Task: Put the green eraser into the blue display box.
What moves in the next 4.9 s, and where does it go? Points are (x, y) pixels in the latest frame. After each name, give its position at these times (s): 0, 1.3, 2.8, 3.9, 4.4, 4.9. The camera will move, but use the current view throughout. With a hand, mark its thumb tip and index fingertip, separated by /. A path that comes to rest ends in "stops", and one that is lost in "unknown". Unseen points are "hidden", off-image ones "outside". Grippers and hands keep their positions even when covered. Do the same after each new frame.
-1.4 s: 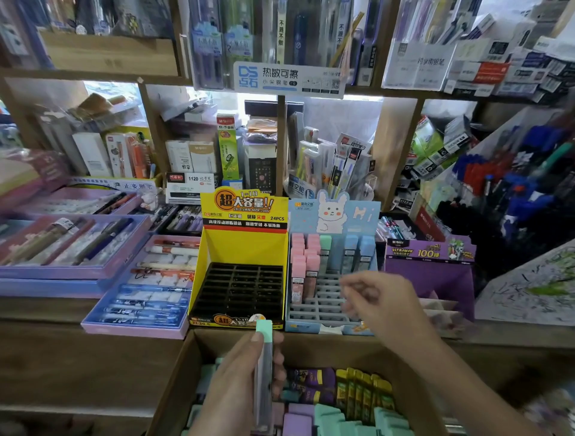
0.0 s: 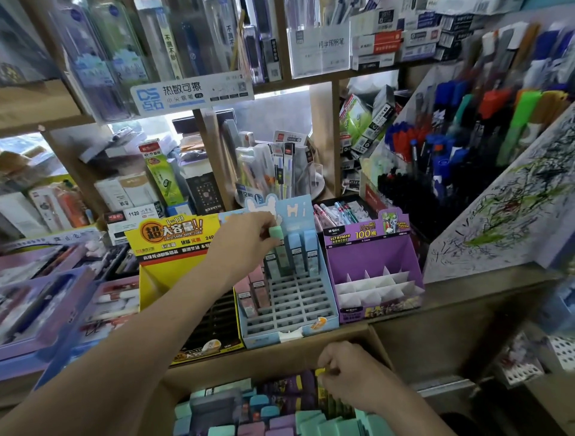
pink-capped slim case: hidden hidden outside hidden outside (208, 406)
green-capped slim case: hidden hidden hidden hidden outside (205, 431)
left hand: (279, 240)/(274, 237) (249, 268)/(251, 263) outside outside outside (237, 421)/(251, 416)
right hand: (315, 375)/(316, 365) (313, 373)/(309, 367) outside outside outside outside

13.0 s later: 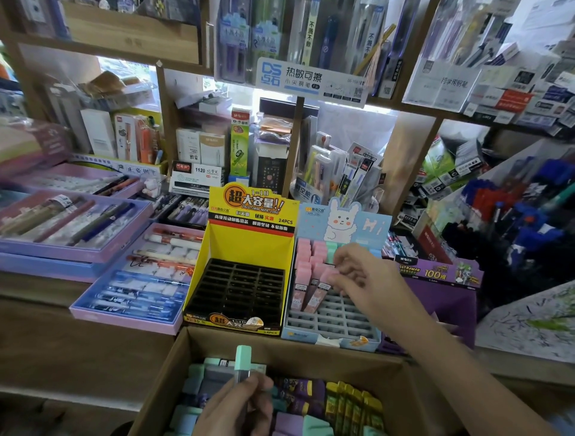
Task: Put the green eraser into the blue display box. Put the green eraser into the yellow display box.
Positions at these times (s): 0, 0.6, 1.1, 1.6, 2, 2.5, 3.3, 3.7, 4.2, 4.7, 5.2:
green-capped slim case: (331, 253) (331, 267) stops
green-capped slim case: hidden hidden hidden (319, 289) (358, 253) (346, 264) (344, 268) stops

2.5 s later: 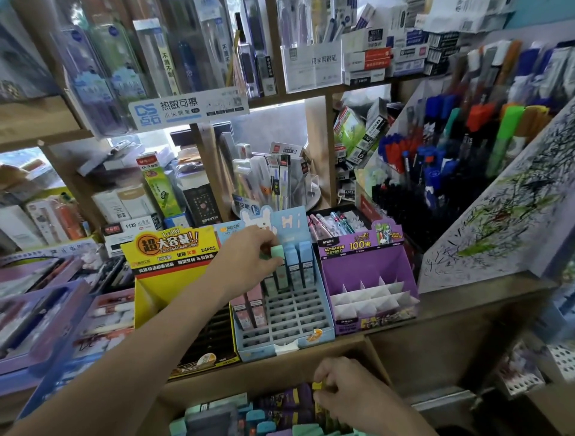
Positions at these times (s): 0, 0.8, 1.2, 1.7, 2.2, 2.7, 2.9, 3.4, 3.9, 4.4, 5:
green-capped slim case: hidden hidden hidden hidden hidden hidden hidden hidden hidden outside (222, 424)
left hand: (282, 258)/(277, 255) (282, 259)/(275, 260) (274, 258)/(278, 254) (245, 318)/(248, 315) outside outside outside outside outside outside (232, 432)/(251, 430)
right hand: (311, 393)/(311, 380) (310, 392)/(311, 382) (311, 394)/(311, 382) (308, 388)/(303, 385) outside outside outside outside outside outside outside

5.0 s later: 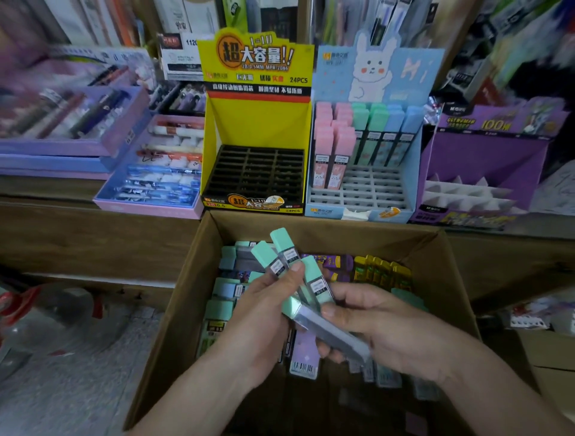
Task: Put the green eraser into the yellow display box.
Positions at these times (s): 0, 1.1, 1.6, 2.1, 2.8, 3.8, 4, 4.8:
green-capped slim case: (326, 330) (344, 266) (339, 274) (359, 259) (388, 135) (359, 143) (357, 143) (359, 134)
green-capped slim case: (318, 285) (329, 269) (310, 275) (300, 253) (296, 255) (295, 254) (297, 252) (305, 257)
green-capped slim case: (290, 256) (304, 256) (289, 253) (282, 236) (281, 232) (281, 232) (283, 231) (292, 231)
green-capped slim case: (274, 265) (294, 265) (277, 264) (267, 236) (264, 241) (264, 240) (264, 239) (269, 242)
left hand: (304, 264)/(314, 270) (329, 272)/(330, 257) (311, 270)/(317, 262) (304, 243)/(310, 238) (304, 245)/(310, 243) (302, 249)/(310, 250) (304, 248)/(311, 241) (316, 255)/(313, 237)
right hand: (318, 313)/(297, 305) (331, 270)/(316, 264) (326, 280)/(312, 264) (352, 252)/(344, 227) (396, 139)/(396, 129) (368, 142)/(365, 140) (366, 140)/(365, 139) (313, 220)/(313, 220)

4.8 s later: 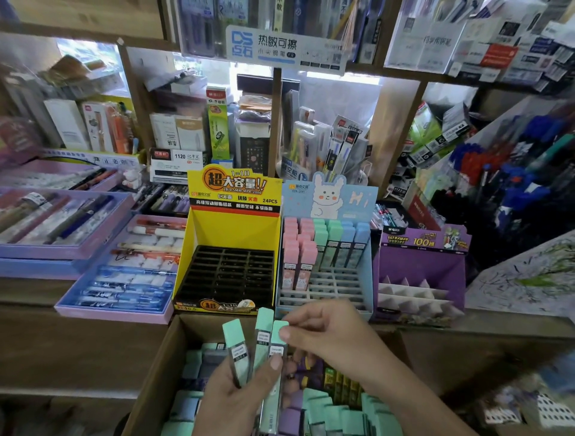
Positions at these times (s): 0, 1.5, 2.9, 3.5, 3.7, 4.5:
green-capped slim case: (274, 376) (335, 251) stops
green-capped slim case: (262, 342) (259, 360) (274, 359) (337, 266) (341, 256) (321, 258)
green-capped slim case: (239, 354) (240, 353) (249, 359) (240, 362) (243, 362) (248, 366)
left hand: (284, 368)/(282, 346) (266, 349)/(279, 359) (275, 358)/(291, 361) (259, 350)/(269, 350) (259, 349)/(274, 361) (270, 354)/(283, 358)
right hand: (281, 328)/(281, 327) (348, 240)/(343, 235) (287, 317)/(282, 309) (353, 252)/(355, 243) (355, 245)/(357, 238) (329, 247)/(324, 239)

